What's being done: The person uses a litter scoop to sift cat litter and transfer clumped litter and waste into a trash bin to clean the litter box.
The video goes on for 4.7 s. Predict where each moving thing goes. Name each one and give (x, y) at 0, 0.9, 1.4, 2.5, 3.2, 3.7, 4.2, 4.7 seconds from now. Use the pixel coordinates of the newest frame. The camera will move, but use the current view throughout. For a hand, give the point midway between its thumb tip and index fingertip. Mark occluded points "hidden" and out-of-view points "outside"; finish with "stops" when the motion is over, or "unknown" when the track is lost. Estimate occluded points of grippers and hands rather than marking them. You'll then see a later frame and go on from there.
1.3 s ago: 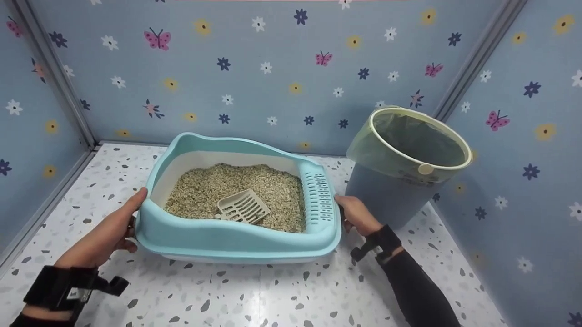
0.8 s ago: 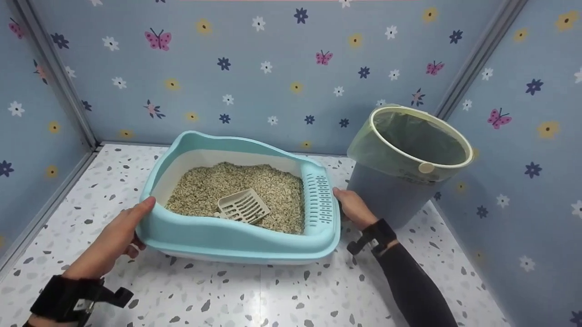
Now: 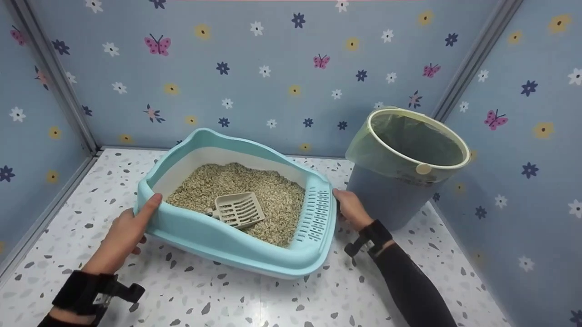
left hand: (145, 204) (152, 190) (165, 197) (170, 194) (177, 183) (180, 194) (178, 190) unknown
right hand: (323, 192) (329, 206) (327, 198) (315, 197) (310, 211) (304, 200) (304, 212) unknown

